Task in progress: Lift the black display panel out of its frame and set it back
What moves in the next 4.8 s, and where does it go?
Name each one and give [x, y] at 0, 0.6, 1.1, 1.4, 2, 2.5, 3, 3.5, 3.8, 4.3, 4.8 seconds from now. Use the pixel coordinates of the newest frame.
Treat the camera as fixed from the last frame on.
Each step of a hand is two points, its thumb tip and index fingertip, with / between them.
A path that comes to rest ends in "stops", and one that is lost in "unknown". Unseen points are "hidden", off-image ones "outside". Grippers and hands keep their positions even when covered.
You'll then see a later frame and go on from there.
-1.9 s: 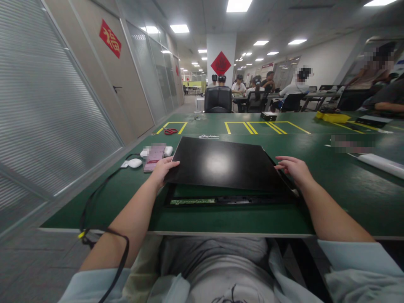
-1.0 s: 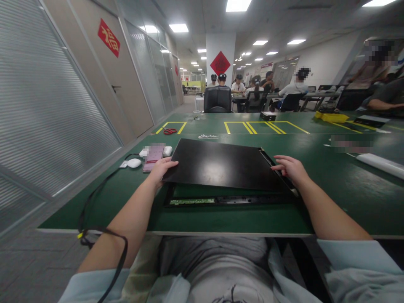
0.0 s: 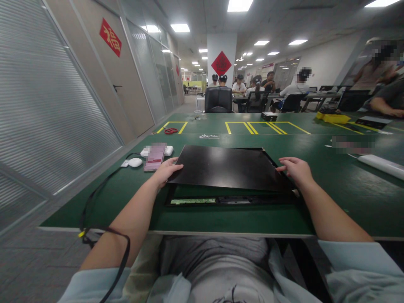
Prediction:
left hand: [185, 167]/[183, 159] [186, 167]/[184, 160] [186, 166]/[182, 163] [185, 167]/[182, 163] [185, 168]/[182, 165] [185, 168]/[181, 166] [185, 166]/[181, 166] [184, 169]/[181, 170] [185, 169]/[181, 171] [185, 170]/[182, 172] [182, 169]/[181, 168]

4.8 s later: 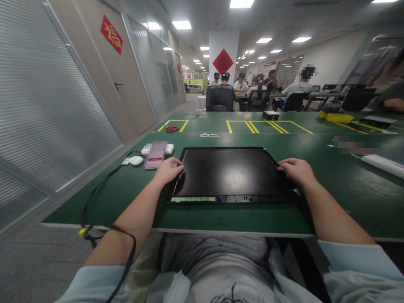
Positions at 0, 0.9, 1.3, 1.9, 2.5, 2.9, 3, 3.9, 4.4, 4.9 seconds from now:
left hand: [183, 167]/[181, 166] [180, 169]/[178, 170] [180, 169]/[178, 171] [177, 168]/[178, 167] [182, 163]/[178, 159] [181, 161]/[178, 156] [181, 159]/[178, 154] [183, 159]/[178, 152] [180, 156]/[181, 155] [186, 161]/[184, 154]

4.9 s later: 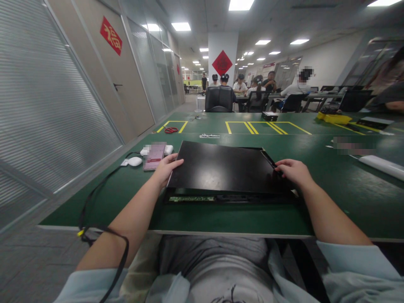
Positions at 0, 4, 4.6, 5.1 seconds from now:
black display panel: [223, 167] [297, 151] [296, 151] [292, 151]
left hand: [184, 162]/[183, 155] [192, 176]/[190, 168] stops
right hand: [279, 169]/[275, 166] [297, 161]/[305, 157] [295, 163]/[302, 158] [290, 162]/[295, 158]

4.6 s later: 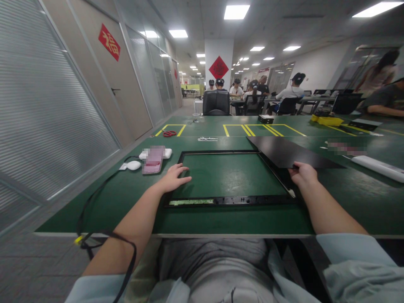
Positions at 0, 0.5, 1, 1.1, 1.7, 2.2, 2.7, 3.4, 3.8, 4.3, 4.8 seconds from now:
black display panel: [292, 152] [288, 152] [270, 152] [266, 152] [252, 153] [237, 159] [239, 158] [237, 153] [238, 149] stops
left hand: [191, 178]/[189, 171] [190, 179]/[189, 171] [190, 178]/[188, 168] [190, 176]/[186, 164] [188, 174]/[183, 160] [175, 158]/[165, 155] [171, 156]/[169, 155] [176, 158]/[174, 154] [180, 161]/[175, 152] stops
right hand: [292, 164]/[298, 159] [287, 163]/[292, 159] [280, 163]/[282, 158] [278, 163]/[279, 158] [272, 164]/[271, 158] [269, 166]/[267, 161] [269, 166]/[270, 158] stops

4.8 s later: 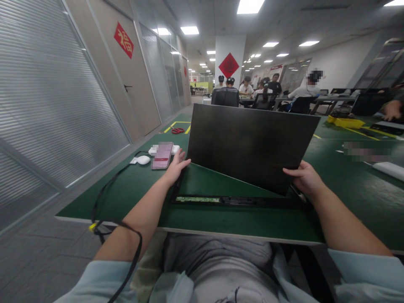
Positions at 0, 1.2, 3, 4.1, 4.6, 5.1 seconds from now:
black display panel: [247, 147] [249, 146] [241, 157] [232, 143] [235, 143] [220, 157]
right hand: [281, 169]/[283, 159] [283, 176]/[277, 165] [281, 174]/[281, 170] [281, 166]/[280, 159] [287, 163]/[286, 156] [279, 170]/[278, 160]

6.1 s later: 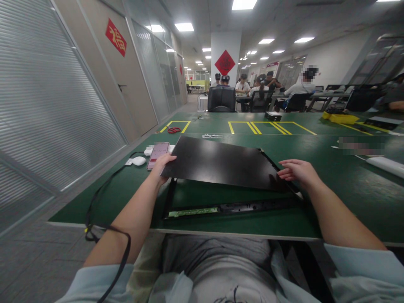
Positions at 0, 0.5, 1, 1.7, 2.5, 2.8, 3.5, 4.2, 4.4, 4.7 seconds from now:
black display panel: [221, 163] [224, 164] [224, 164] [226, 165] [227, 167] stops
left hand: [176, 157]/[176, 156] [180, 158]/[180, 155] [180, 162]/[183, 156] [183, 165]/[185, 158] [184, 167]/[186, 159] [185, 167]/[187, 160] [188, 163]/[188, 162] [189, 163]/[189, 164] [189, 161]/[186, 163] [189, 161]/[186, 156]
right hand: [282, 167]/[278, 164] [282, 167]/[279, 166] [284, 168]/[281, 165] [284, 166]/[282, 165] [286, 166]/[285, 167] [284, 167]/[284, 167] [284, 168]/[283, 168] [283, 174]/[277, 169] stops

